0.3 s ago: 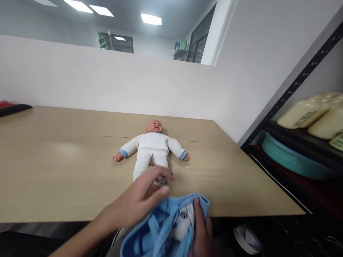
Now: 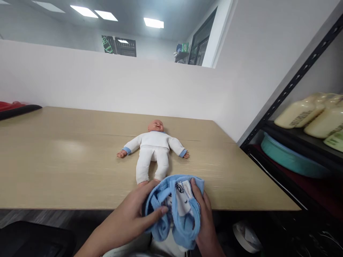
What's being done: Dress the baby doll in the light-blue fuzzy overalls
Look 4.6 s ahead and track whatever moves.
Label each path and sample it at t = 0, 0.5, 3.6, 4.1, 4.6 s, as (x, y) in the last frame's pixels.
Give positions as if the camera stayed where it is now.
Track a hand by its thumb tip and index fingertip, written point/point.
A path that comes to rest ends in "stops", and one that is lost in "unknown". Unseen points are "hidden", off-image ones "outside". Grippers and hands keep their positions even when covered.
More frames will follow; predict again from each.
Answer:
light-blue fuzzy overalls: (174, 211) (158, 217) hidden hidden (141, 228)
left hand: (164, 209)/(166, 186) (154, 194)/(161, 187) unknown
right hand: (187, 190)/(187, 181) (164, 237)/(161, 212) unknown

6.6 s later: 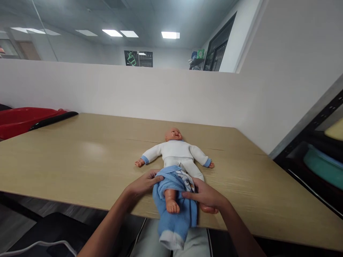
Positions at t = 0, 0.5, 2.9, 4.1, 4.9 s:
light-blue fuzzy overalls: (175, 200) (172, 198) (194, 209) (191, 208) (193, 210)
left hand: (166, 178)/(169, 181) (159, 168)/(159, 176) (194, 214)/(197, 208) (199, 222)/(190, 214) (191, 211)/(191, 198)
right hand: (182, 195)/(178, 182) (191, 195)/(189, 196) (205, 215)/(207, 202) (206, 200)/(198, 189) (203, 218)/(204, 201)

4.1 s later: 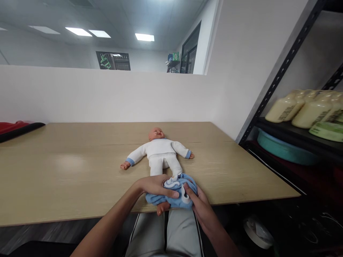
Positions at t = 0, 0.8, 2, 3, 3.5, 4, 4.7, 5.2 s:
light-blue fuzzy overalls: (175, 193) (179, 196) (174, 189) (170, 183) (169, 171) (165, 167) (162, 163) (165, 164)
left hand: (181, 201)/(175, 198) (176, 196)/(176, 186) (169, 190)/(177, 174) (175, 172)/(174, 167) (171, 153)/(164, 152) (155, 170)/(154, 165) (151, 149)/(151, 152) (149, 160)/(153, 156)
right hand: (186, 183)/(181, 177) (187, 201)/(188, 187) (187, 192)/(181, 182) (184, 167)/(180, 171) (175, 152)/(174, 155) (170, 155)/(169, 154) (170, 150)/(171, 153) (176, 151)/(174, 151)

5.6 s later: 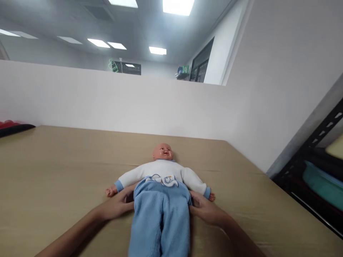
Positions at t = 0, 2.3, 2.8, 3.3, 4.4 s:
light-blue fuzzy overalls: (162, 211) (168, 205) (163, 208) (161, 208) (155, 209)
left hand: (143, 200)/(149, 185) (153, 209)/(155, 194) (144, 192)/(145, 194) (134, 182)/(144, 186) (135, 183)/(144, 176)

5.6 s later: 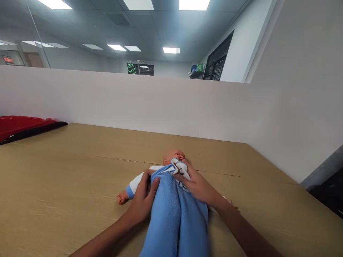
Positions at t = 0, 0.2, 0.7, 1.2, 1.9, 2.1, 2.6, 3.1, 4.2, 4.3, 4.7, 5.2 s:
light-blue fuzzy overalls: (178, 207) (180, 208) (175, 210) (172, 213) (170, 211) (168, 211) (167, 213) (166, 209) (164, 220) (164, 220) (164, 220) (167, 222)
baby doll: (177, 188) (178, 190) (174, 193) (170, 196) (170, 197) (169, 196) (169, 197) (170, 193) (169, 196) stops
left hand: (159, 177)/(160, 179) (161, 174)/(166, 179) (155, 173)/(155, 177) (156, 183)/(155, 181) (143, 175)/(144, 176) (146, 170)/(145, 172) (149, 169)/(144, 173) (149, 170)/(145, 175) (133, 194)/(136, 185) (132, 193)/(134, 186) (134, 190)/(133, 184) (133, 185)/(136, 177)
right hand: (173, 174)/(171, 164) (171, 177)/(173, 168) (172, 167)/(171, 164) unknown

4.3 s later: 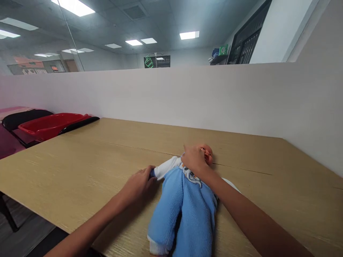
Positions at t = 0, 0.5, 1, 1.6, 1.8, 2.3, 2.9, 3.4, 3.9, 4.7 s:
light-blue fuzzy overalls: (184, 206) (185, 205) (187, 207) (190, 209) (190, 206) (190, 208) (186, 199) (184, 201) stops
left hand: (155, 178)/(157, 173) (156, 176)/(156, 171) (156, 172)/(158, 165) (219, 190)/(218, 185) (218, 192)/(220, 192) (212, 194)/(217, 195) (207, 178)/(209, 174) (216, 179)/(209, 181) (211, 175)/(208, 175) (208, 172)/(209, 173)

